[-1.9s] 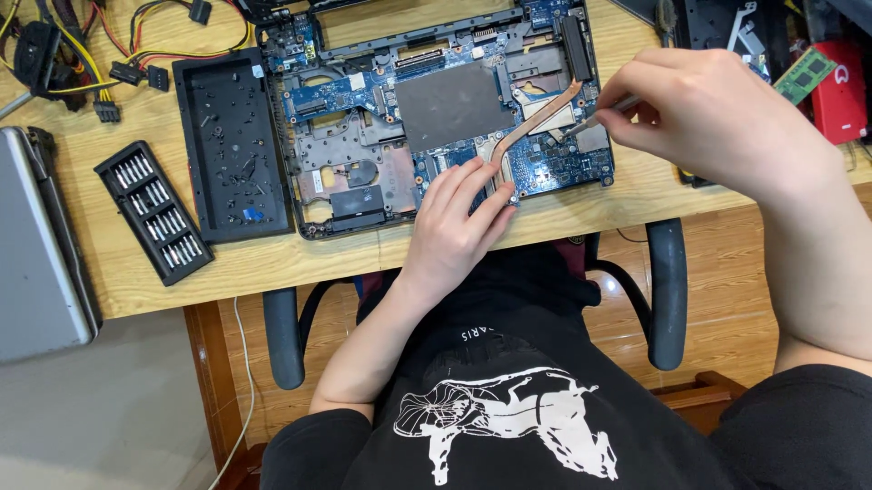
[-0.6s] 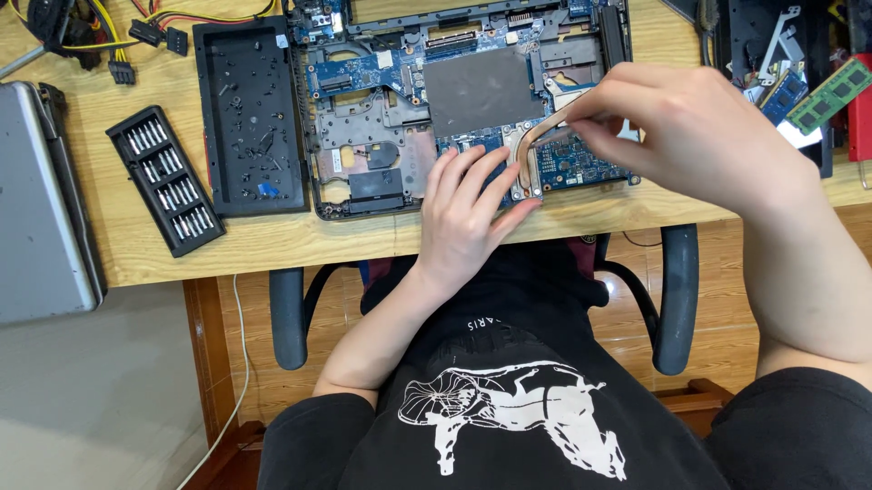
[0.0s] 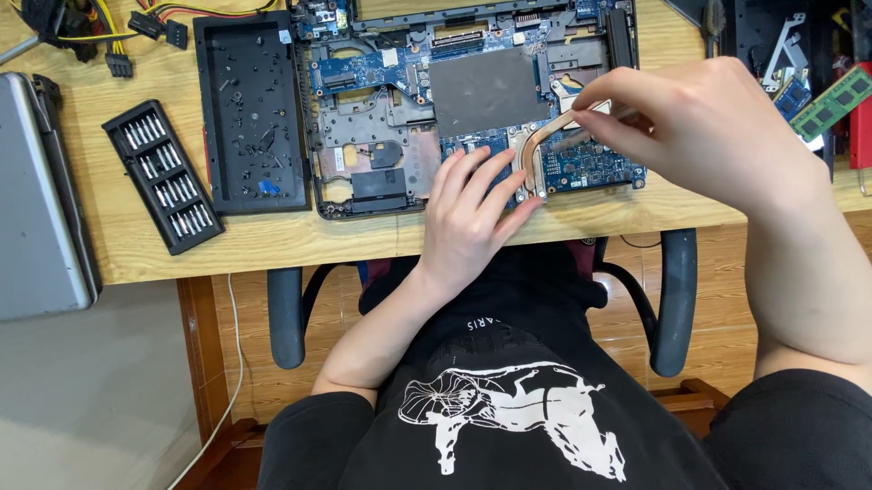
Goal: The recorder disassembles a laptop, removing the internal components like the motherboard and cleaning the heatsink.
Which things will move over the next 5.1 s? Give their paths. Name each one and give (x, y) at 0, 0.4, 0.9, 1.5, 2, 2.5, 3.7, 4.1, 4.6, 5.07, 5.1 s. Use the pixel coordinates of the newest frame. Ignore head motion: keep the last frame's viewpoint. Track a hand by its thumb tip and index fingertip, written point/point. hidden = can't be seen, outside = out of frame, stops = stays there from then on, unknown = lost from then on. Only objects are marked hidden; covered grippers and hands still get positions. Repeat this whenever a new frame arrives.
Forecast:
silver precision screwdriver: (586, 132) (571, 113) (571, 106) (572, 98) (563, 103) (645, 84) (558, 187) stops
left hand: (534, 201)/(517, 173) (533, 199)/(516, 189) (533, 199)/(516, 192) (527, 180)/(516, 157) (537, 140)/(535, 108) (539, 127)/(528, 120) (517, 206)/(521, 183) (518, 208)/(523, 186) stops
right hand: (586, 125)/(590, 99) (585, 117)/(587, 92) (560, 99)/(591, 87) (557, 112)/(580, 61) (557, 114)/(577, 73) (649, 104)/(646, 72) (572, 199)/(571, 178) (571, 198)/(576, 179) (571, 198)/(573, 177) (561, 200)/(570, 183) (559, 199)/(572, 183)

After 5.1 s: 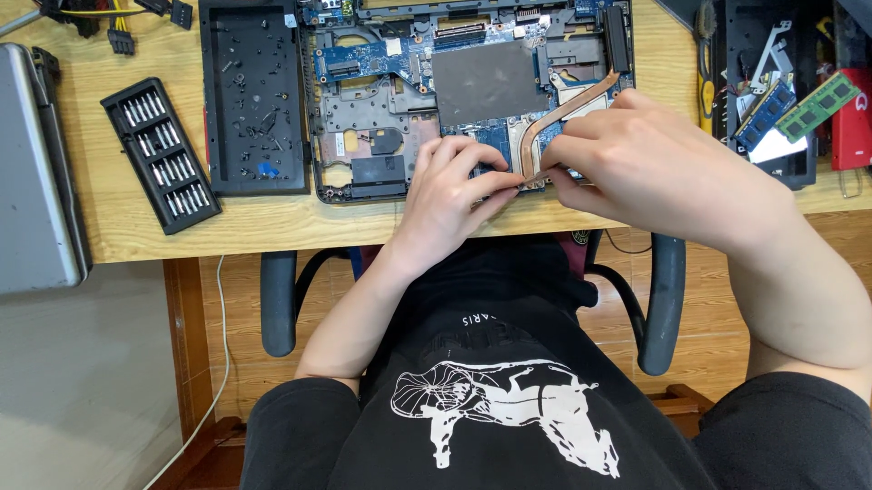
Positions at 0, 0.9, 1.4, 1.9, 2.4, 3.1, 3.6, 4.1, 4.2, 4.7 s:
silver precision screwdriver: (544, 176) (548, 187) (541, 187) (554, 204) (557, 183) (553, 151) (563, 196) (569, 138) (566, 128) (542, 112)
left hand: (511, 198)/(515, 180) (536, 200)/(526, 176) (522, 206)/(534, 175) (522, 205)/(528, 187) (522, 200)/(513, 186) (527, 198)/(519, 184) (496, 173)/(513, 158) (253, 83)/(246, 84) (244, 85)/(237, 87) (271, 86)/(258, 86)
right hand: (551, 185)/(564, 170) (538, 198)/(551, 158) (559, 198)/(546, 158) (582, 187)/(568, 156) (575, 198)/(581, 174) (544, 132)/(545, 117) (516, 178)/(515, 160) (559, 161)/(543, 118) (565, 154)/(544, 106) (566, 135)/(566, 100)

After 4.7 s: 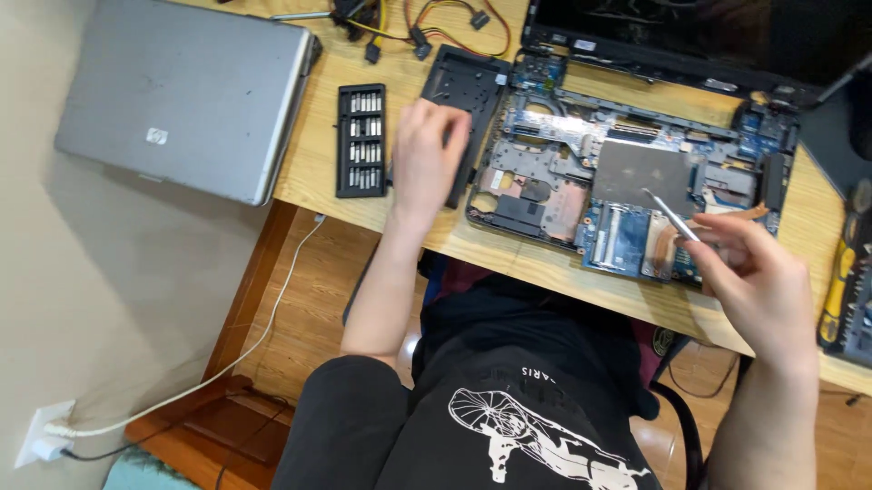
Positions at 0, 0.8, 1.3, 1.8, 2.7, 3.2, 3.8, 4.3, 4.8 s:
silver precision screwdriver: (677, 222) (759, 290) (717, 286) (702, 283) (693, 278) (696, 279) (698, 280) (753, 289) (754, 292)
left hand: (475, 127)/(465, 124) (650, 289)/(668, 242) (642, 290)/(659, 263) (645, 291)/(662, 264) (657, 299)/(678, 250) (653, 297)/(670, 268) (653, 293)/(659, 274) (658, 291)/(667, 266) (652, 288)/(659, 274)
right hand: (695, 247)/(702, 220) (736, 287)/(742, 274) (720, 291)/(729, 278) (706, 288)/(718, 277) (703, 284)/(701, 251) (709, 295)/(700, 257) (718, 303)/(711, 256) (765, 298)/(770, 270) (766, 301)/(768, 273)

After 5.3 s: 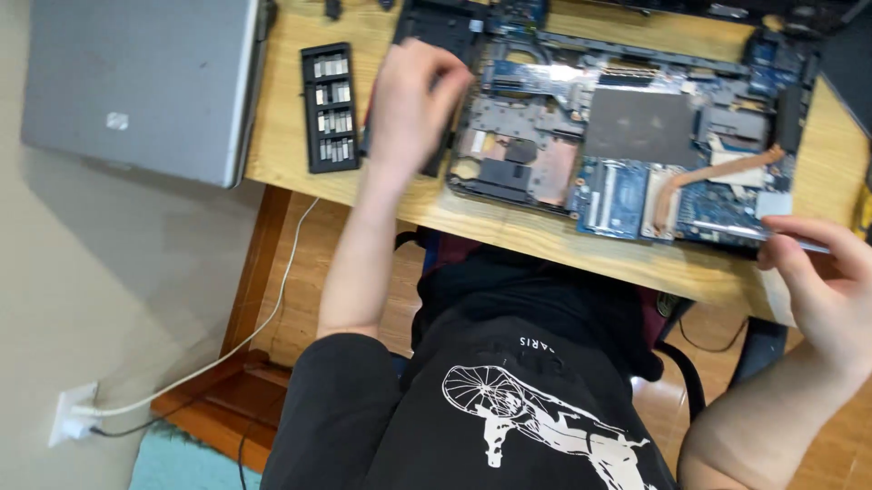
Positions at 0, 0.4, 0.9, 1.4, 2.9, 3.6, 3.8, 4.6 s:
silver precision screwdriver: (756, 235) (764, 231) (726, 173) (707, 161) (695, 154) (706, 154) (725, 150) (862, 148)
copper heatsink pipe: (713, 171) (713, 171) (713, 171) (713, 171) (685, 176) (680, 179) (691, 175) (720, 171)
left hand: (468, 79)/(459, 76) (413, 43)/(416, 26) (638, 243)/(656, 207) (636, 239)/(660, 211) (635, 237)/(664, 213) (659, 179)/(667, 158) (668, 173)/(667, 163) (545, 119)/(545, 99)
right hand: (772, 242)/(772, 232) (775, 237)/(772, 226) (726, 174)/(735, 164) (712, 161)/(723, 150) (706, 143)/(734, 130) (717, 152)/(733, 134) (748, 153)/(762, 136) (863, 151)/(871, 141)

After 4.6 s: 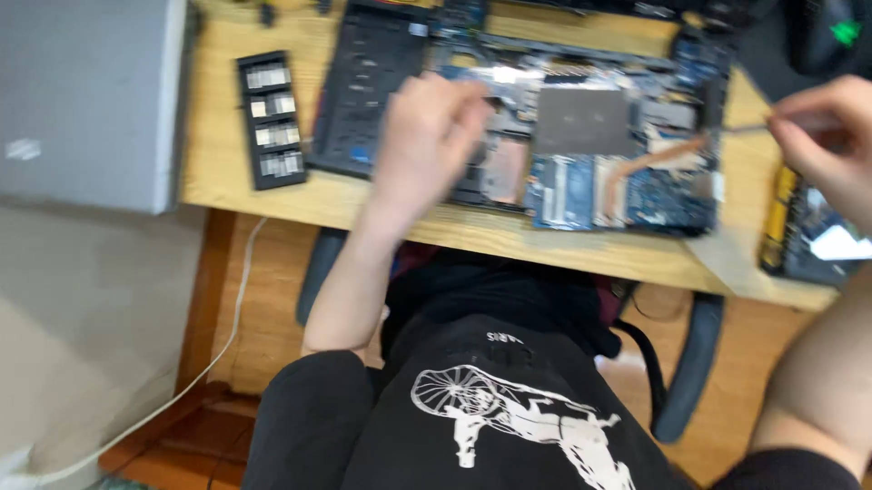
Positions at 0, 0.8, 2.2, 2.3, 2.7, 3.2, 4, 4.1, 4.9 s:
silver precision screwdriver: (770, 127) (707, 112) (715, 99) (699, 102) (709, 94) (704, 101) (735, 133) (725, 132) (757, 141)
left hand: (485, 124)/(482, 104) (638, 241)/(668, 211) (650, 230)/(669, 203) (640, 194)/(649, 175) (640, 131)/(651, 110) (645, 126)/(643, 115) (409, 53)/(396, 53) (366, 55)/(353, 57) (539, 153)/(542, 124)
right hand: (771, 129)/(776, 119) (719, 103)/(723, 92) (706, 98)/(719, 81) (706, 101)/(722, 82) (705, 99)/(715, 80) (726, 99)/(730, 81) (745, 143)/(751, 136) (747, 141)/(752, 135) (763, 143)/(772, 139)

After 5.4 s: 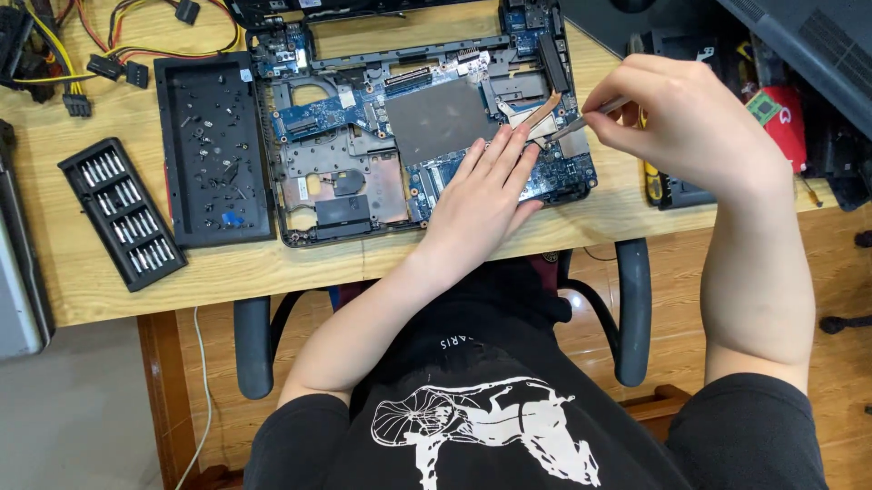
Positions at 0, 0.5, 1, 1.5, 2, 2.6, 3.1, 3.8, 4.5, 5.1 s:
silver precision screwdriver: (589, 118) (589, 124) (587, 123) (578, 122) (582, 114) (578, 110) (579, 120) (626, 132) (633, 103) (586, 43)
right hand: (591, 120)/(595, 103) (592, 123)/(601, 109) (588, 123)/(594, 107) (577, 111)/(601, 102) (583, 111)/(580, 84) (578, 124)/(592, 82) (576, 126)/(584, 90) (643, 135)/(641, 135) (651, 118)/(650, 117) (566, 51)/(587, 54)

